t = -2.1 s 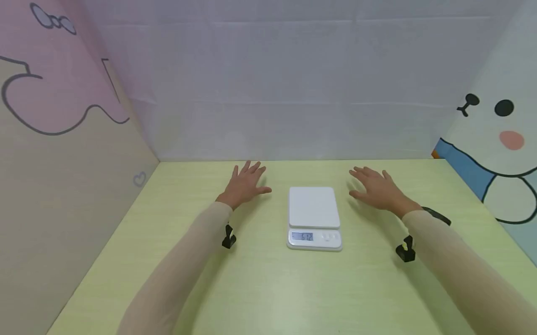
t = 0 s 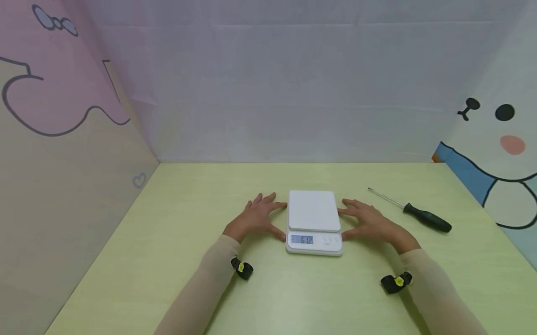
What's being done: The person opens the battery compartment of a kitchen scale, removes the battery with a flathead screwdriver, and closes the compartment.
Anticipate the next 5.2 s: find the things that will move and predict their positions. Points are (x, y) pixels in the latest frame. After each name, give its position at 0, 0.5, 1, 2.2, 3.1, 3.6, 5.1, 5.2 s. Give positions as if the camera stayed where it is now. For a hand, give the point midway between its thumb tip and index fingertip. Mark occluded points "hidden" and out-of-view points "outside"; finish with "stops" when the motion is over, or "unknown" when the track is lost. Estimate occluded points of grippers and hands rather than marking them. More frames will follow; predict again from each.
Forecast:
white digital kitchen scale: (314, 221) (316, 219) (317, 216) (320, 203) (318, 196) stops
left hand: (285, 221) (285, 220) (286, 217) (287, 206) (287, 197) (288, 195) stops

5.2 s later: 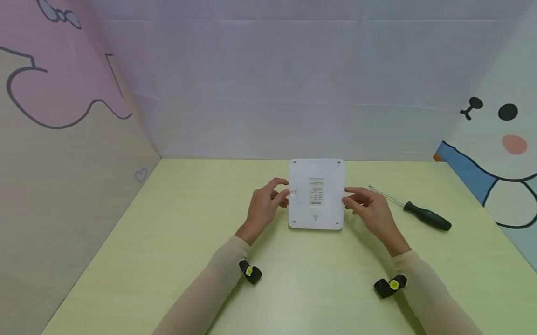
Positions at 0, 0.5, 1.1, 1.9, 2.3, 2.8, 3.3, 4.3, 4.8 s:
white digital kitchen scale: (316, 194) (315, 201) (315, 208) (316, 211) stops
small white battery cover: (301, 193) (301, 197) (301, 203) (301, 206) (301, 206) (300, 206) (301, 206) (301, 213) (302, 215)
left hand: (288, 188) (288, 194) (289, 202) (289, 205) (285, 197) (292, 178) (295, 182) (286, 188) (281, 192)
right hand: (341, 195) (339, 199) (339, 206) (339, 209) (344, 214) (341, 233) (342, 238) (350, 234) (347, 231)

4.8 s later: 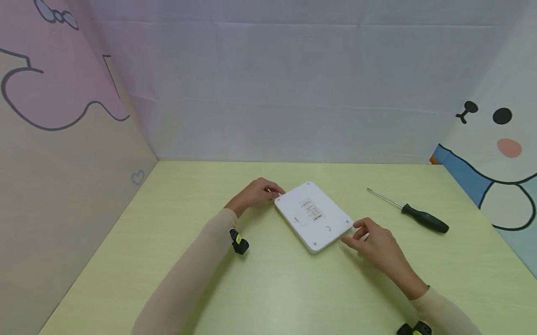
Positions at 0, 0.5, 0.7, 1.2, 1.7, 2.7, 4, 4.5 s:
small white battery cover: (301, 218) (303, 219) (303, 220) (308, 223) stops
left hand: (280, 195) (277, 198) (277, 200) (277, 207) (279, 209) (279, 212) unknown
right hand: (346, 234) (344, 231) (344, 230) (347, 226) (348, 219) (346, 215) (314, 221) (313, 223)

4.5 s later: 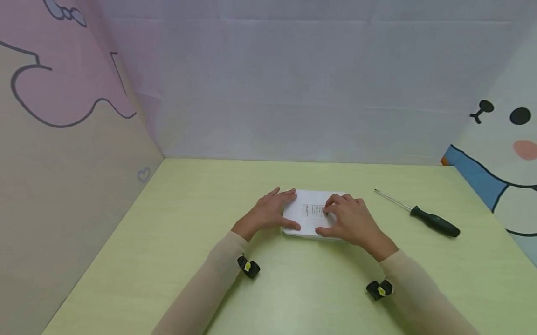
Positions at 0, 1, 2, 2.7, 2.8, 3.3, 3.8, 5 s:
small white battery cover: (315, 222) (317, 222) (317, 220) (318, 221) (318, 220) (329, 220) (350, 219) (374, 220)
right hand: (319, 224) (319, 224) (319, 227) (322, 225) (323, 225) (334, 225) (357, 226) (378, 227)

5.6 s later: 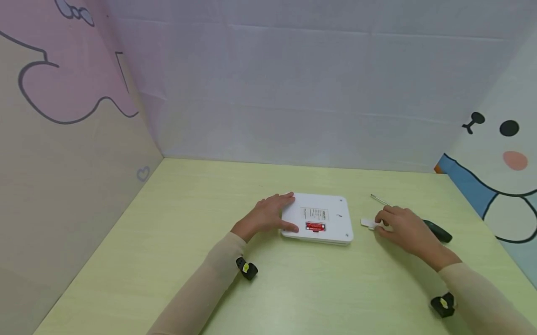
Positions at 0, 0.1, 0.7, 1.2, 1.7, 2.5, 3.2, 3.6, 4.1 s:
screwdriver with dark green handle: (420, 222) (420, 222) (420, 222) (417, 221) (416, 220) (415, 216) (392, 207) (381, 211) (366, 212)
right hand: (377, 228) (384, 223) (412, 218) (415, 223) (414, 222) (413, 220) (393, 210) (384, 213) (371, 214)

